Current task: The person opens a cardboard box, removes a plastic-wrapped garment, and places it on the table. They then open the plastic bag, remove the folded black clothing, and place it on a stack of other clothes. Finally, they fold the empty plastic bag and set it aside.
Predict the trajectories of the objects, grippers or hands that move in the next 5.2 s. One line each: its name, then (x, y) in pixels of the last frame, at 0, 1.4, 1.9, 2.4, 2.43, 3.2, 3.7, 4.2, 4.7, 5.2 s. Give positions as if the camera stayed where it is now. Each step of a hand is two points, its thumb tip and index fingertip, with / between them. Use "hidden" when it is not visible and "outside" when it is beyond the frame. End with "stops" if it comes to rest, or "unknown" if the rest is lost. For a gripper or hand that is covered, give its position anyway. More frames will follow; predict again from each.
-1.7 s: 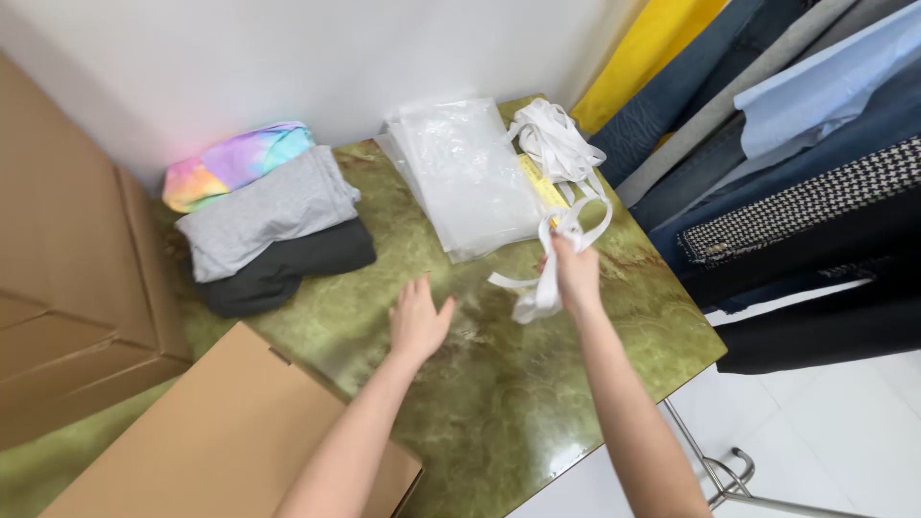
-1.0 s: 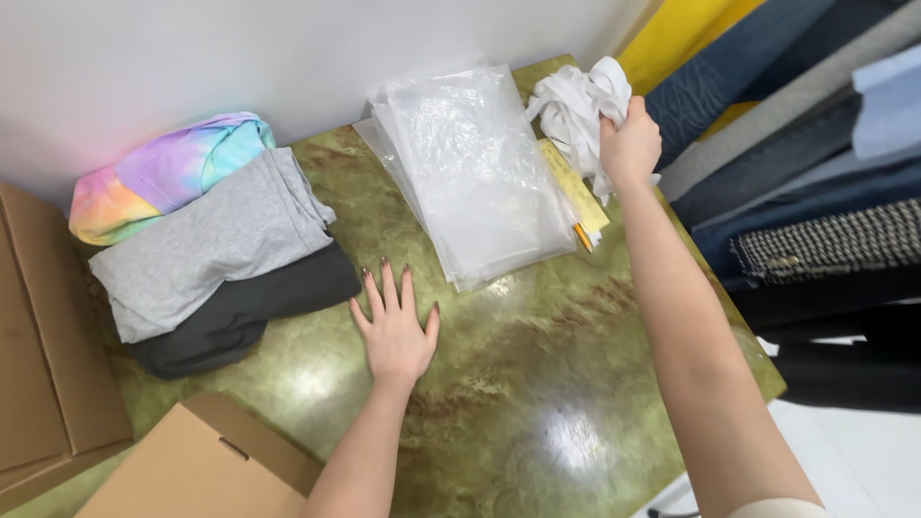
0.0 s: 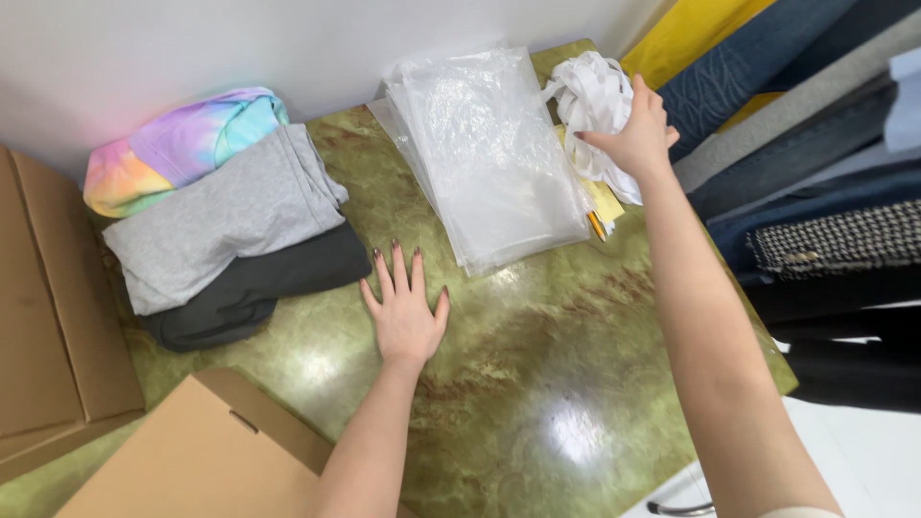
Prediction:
brown cardboard box: (194, 460) (285, 462) (402, 366) (471, 304) (478, 298) (388, 303) (310, 348) (350, 344) (360, 370) (312, 410)
left hand: (444, 290)/(416, 252) outside outside (293, 489)/(246, 477) (305, 482)/(258, 469) unknown
right hand: (578, 132)/(636, 76) outside/(330, 508) (507, 447)/(510, 402) (617, 479)/(617, 384) (630, 483)/(623, 391) outside outside (414, 355)/(454, 323) (388, 440)/(426, 395) outside/(362, 430)

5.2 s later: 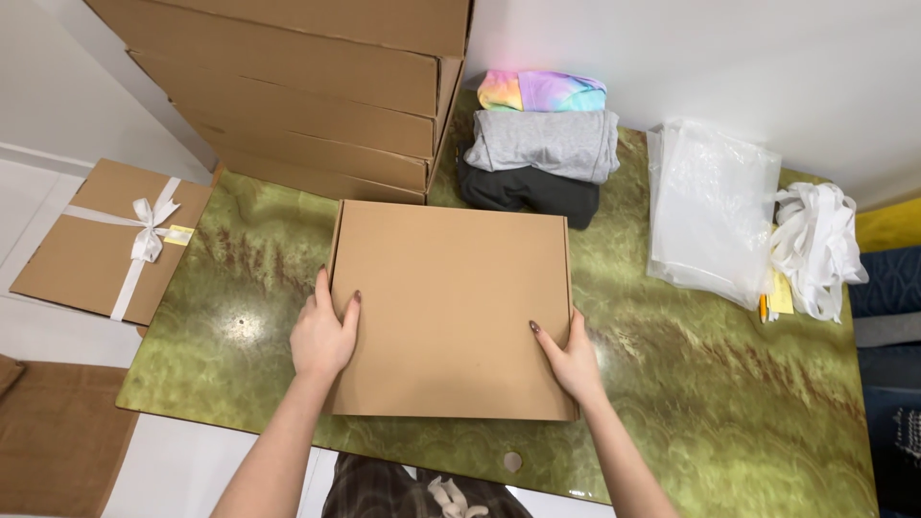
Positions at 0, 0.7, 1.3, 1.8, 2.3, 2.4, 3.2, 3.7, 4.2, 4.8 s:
brown cardboard box: (452, 309) (411, 313) (362, 311) (357, 312) (320, 319) (310, 321) (296, 321) (206, 351) (278, 295) (313, 258)
left hand: (358, 297)/(323, 273) (312, 295)/(281, 270) (257, 299)/(234, 282) (229, 374)/(218, 384) (170, 378)/(177, 367) (147, 375)/(164, 366) (140, 385)/(142, 404) outside/(39, 302) (120, 204)/(110, 164) (133, 142)/(143, 153)
right hand: (532, 324)/(563, 302) (480, 335)/(520, 314) (426, 346)/(463, 331) (437, 410)/(461, 412) (396, 412)/(432, 413) (386, 413)/(429, 417) (366, 430)/(411, 427) (467, 390)/(423, 375) (464, 255)/(500, 232) (490, 230)/(492, 234)

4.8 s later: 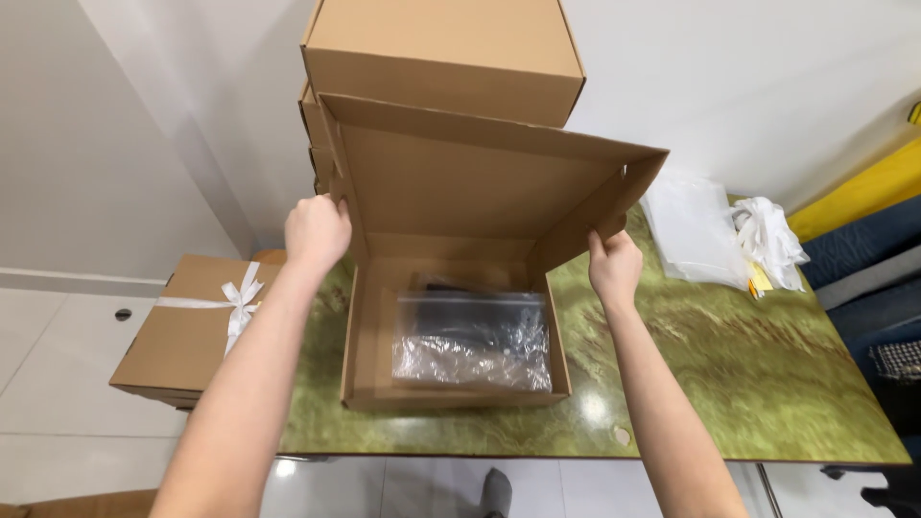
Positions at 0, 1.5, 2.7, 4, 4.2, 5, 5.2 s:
brown cardboard box: (458, 281) (438, 301) (433, 287) stops
dark garment in clear plastic bag: (471, 340) (463, 358) (429, 359) (443, 363) (477, 362) (649, 327) (648, 325)
left hand: (340, 205)/(336, 215) (424, 356)/(385, 356) (377, 358)/(358, 361) (385, 355)/(377, 347) (420, 351)/(417, 341) (631, 321)/(613, 300) (638, 320)/(614, 278)
right hand: (596, 234)/(594, 238) (531, 290)/(567, 247) (523, 242)/(552, 216) (491, 343)/(505, 344) (550, 341)/(554, 337) (709, 325)/(717, 313) (706, 315)/(747, 299)

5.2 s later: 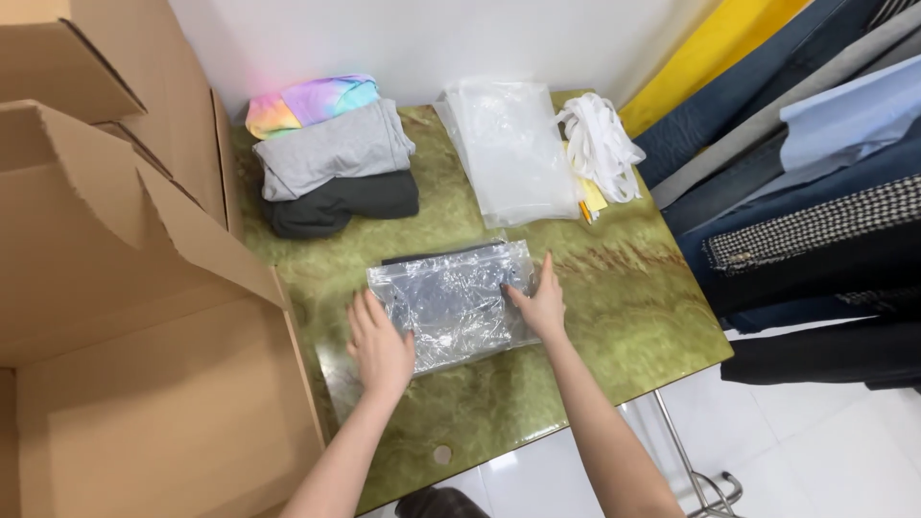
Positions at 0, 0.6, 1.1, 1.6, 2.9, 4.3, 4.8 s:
brown cardboard box: (144, 360) (144, 360) (144, 360) (159, 354) (195, 386) (194, 392) (205, 388)
left hand: (409, 333)/(367, 288) (386, 338)/(360, 296) (122, 476)/(112, 457) outside outside outside outside
right hand: (504, 286)/(549, 251) (458, 287)/(484, 253) (264, 343)/(300, 256) (183, 276)/(214, 257) (263, 410)/(279, 364) outside/(170, 465) (243, 483)/(284, 421)

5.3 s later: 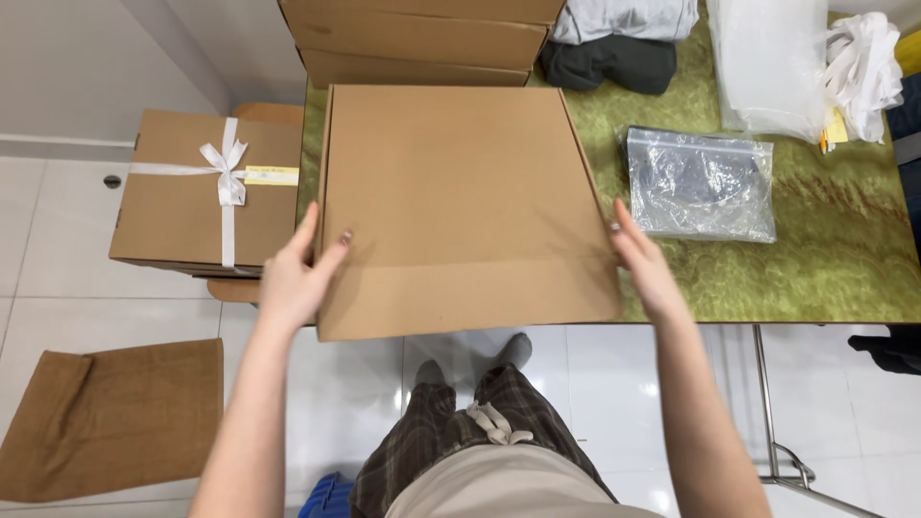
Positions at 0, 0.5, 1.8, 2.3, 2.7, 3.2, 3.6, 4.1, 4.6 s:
brown cardboard box: (460, 213) (497, 134) (504, 127) (482, 118) (478, 113) (491, 151) (469, 196) (459, 196) (462, 202)
left hand: (350, 239)/(320, 202) (278, 115)/(274, 60) (279, 12)/outside (424, 32)/(403, 4) (388, 4)/(365, 14) (349, 73)/(337, 86) (343, 204)/(327, 180) (414, 250)/(384, 214) (417, 221)/(391, 188)
right hand: (613, 226)/(620, 194) (726, 128)/(706, 104) (787, 11)/(726, 2) (546, 47)/(547, 12) (532, 28)/(548, 21) (626, 95)/(662, 71) (588, 244)/(630, 198) (502, 257)/(537, 222) (508, 217)/(543, 184)

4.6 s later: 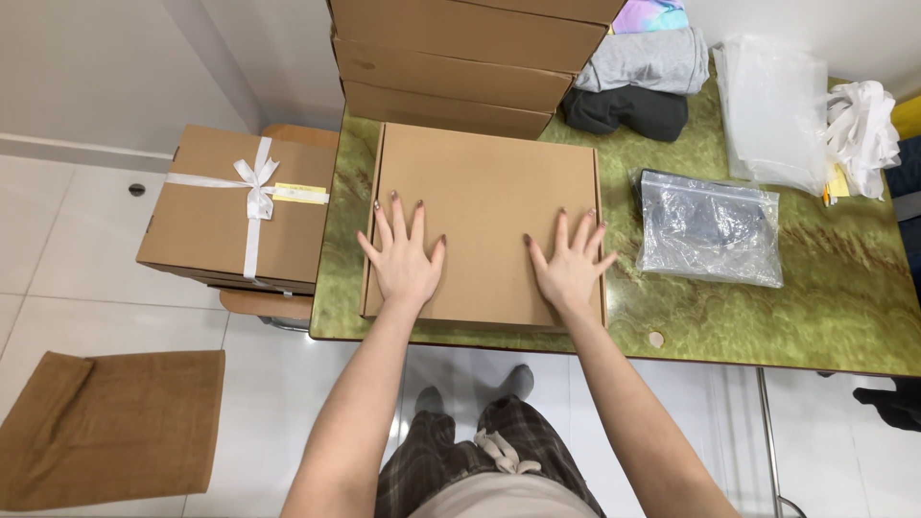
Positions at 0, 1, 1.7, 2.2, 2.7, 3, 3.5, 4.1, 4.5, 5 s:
brown cardboard box: (486, 224) (487, 247) (556, 321) (723, 290) outside outside outside outside outside outside
left hand: (442, 240)/(420, 207) (422, 351)/(385, 269) (455, 400)/(411, 314) (522, 411)/(459, 282) (470, 41)/outside outside outside outside outside outside
right hand: (528, 242)/(562, 213) (560, 350)/(599, 280) (652, 406)/(691, 335) (840, 419)/outside outside outside outside outside outside outside

